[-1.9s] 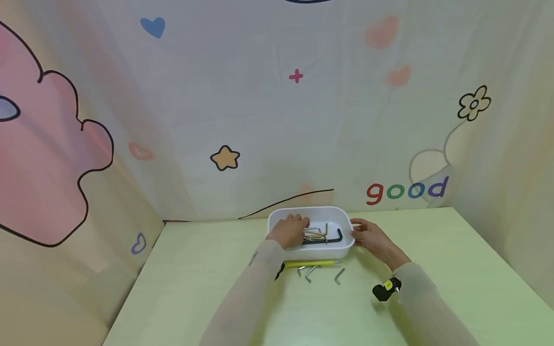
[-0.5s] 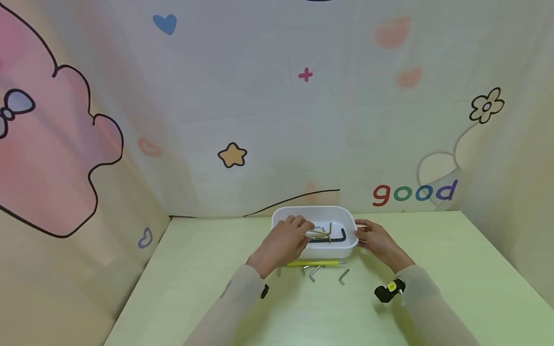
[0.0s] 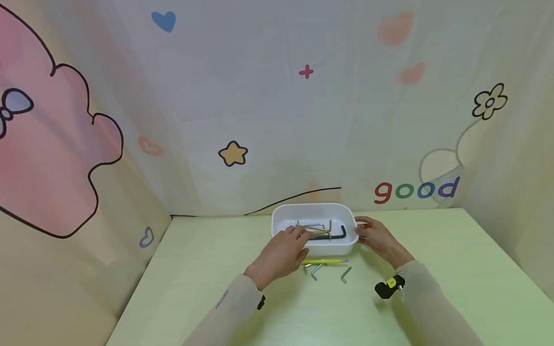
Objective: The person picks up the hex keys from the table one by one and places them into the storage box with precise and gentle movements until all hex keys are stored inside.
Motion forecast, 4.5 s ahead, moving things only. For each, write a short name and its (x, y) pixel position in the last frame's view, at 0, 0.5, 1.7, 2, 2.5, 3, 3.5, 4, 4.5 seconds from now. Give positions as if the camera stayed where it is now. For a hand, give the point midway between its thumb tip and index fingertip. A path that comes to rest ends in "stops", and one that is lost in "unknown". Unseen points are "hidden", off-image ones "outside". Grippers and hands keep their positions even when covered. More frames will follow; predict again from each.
yellow pen-shaped tool: (319, 261) (319, 261) (319, 261) (329, 263) (326, 269) (325, 269) (325, 275) stops
left hand: (311, 239) (317, 254) (315, 263) stops

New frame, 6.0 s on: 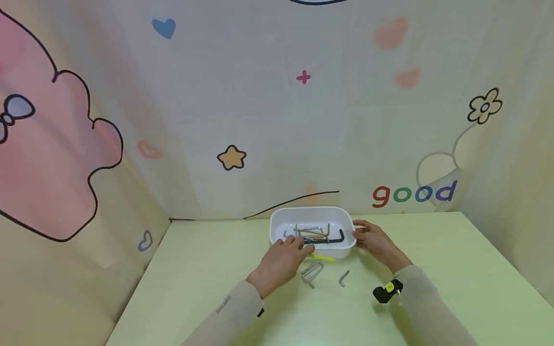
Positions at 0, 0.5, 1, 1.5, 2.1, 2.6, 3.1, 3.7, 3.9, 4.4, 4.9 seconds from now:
yellow pen-shaped tool: (317, 257) (308, 245) (307, 230) (309, 224) (312, 222) (311, 232) stops
left hand: (305, 248) (301, 235) (302, 223) (304, 217) (309, 216) (310, 219) (310, 223) (312, 226) (313, 229) (318, 236) (318, 242)

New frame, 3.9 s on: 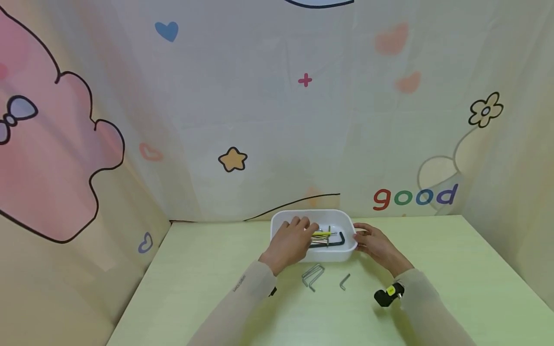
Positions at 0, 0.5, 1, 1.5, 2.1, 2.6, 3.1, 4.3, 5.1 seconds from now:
left hand: (314, 231) (319, 238) (318, 244) (315, 254) (319, 268) (322, 272) (319, 273) (315, 266) (316, 269)

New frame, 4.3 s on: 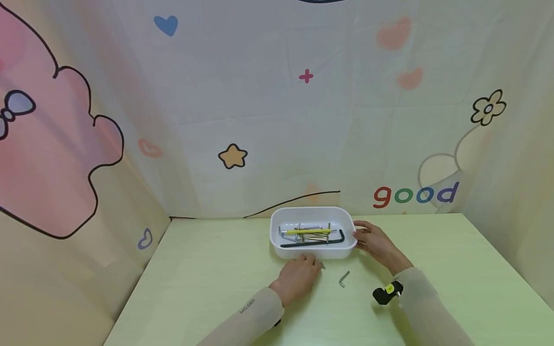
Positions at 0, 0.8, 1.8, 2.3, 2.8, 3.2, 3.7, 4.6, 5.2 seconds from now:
silver hex key: hidden (322, 276) (323, 284) (322, 282) (319, 275) (314, 261) (308, 245) (308, 223) (310, 221)
left hand: (314, 264) (315, 266) (319, 272) (319, 269) (316, 263) (309, 252) (305, 237) (305, 221) (308, 218)

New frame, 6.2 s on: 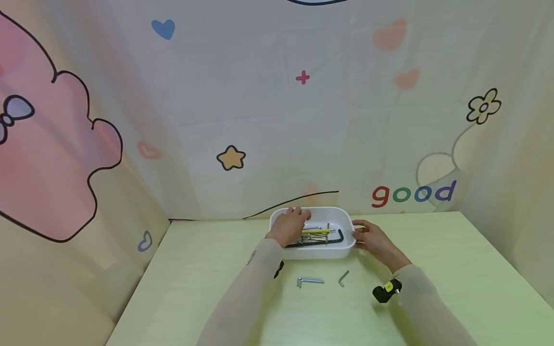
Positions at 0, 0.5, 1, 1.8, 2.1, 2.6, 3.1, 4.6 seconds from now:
left hand: (307, 219) (310, 220) (311, 223) (317, 242) (319, 257) (319, 272) (315, 274) (312, 273)

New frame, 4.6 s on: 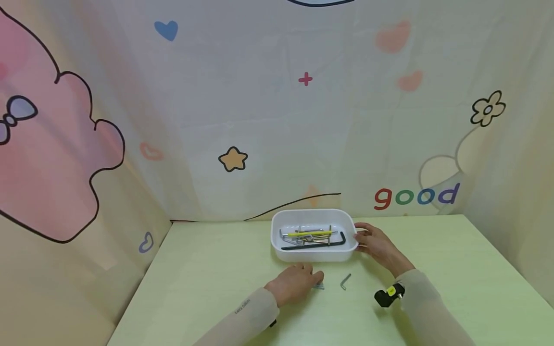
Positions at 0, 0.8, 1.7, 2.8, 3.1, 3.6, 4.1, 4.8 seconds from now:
silver hex key: (319, 284) (317, 285) (320, 278) (308, 240) (311, 237) hidden hidden hidden
left hand: (314, 275) (314, 274) (315, 267) (309, 245) (308, 240) (308, 232) (308, 229) (309, 227)

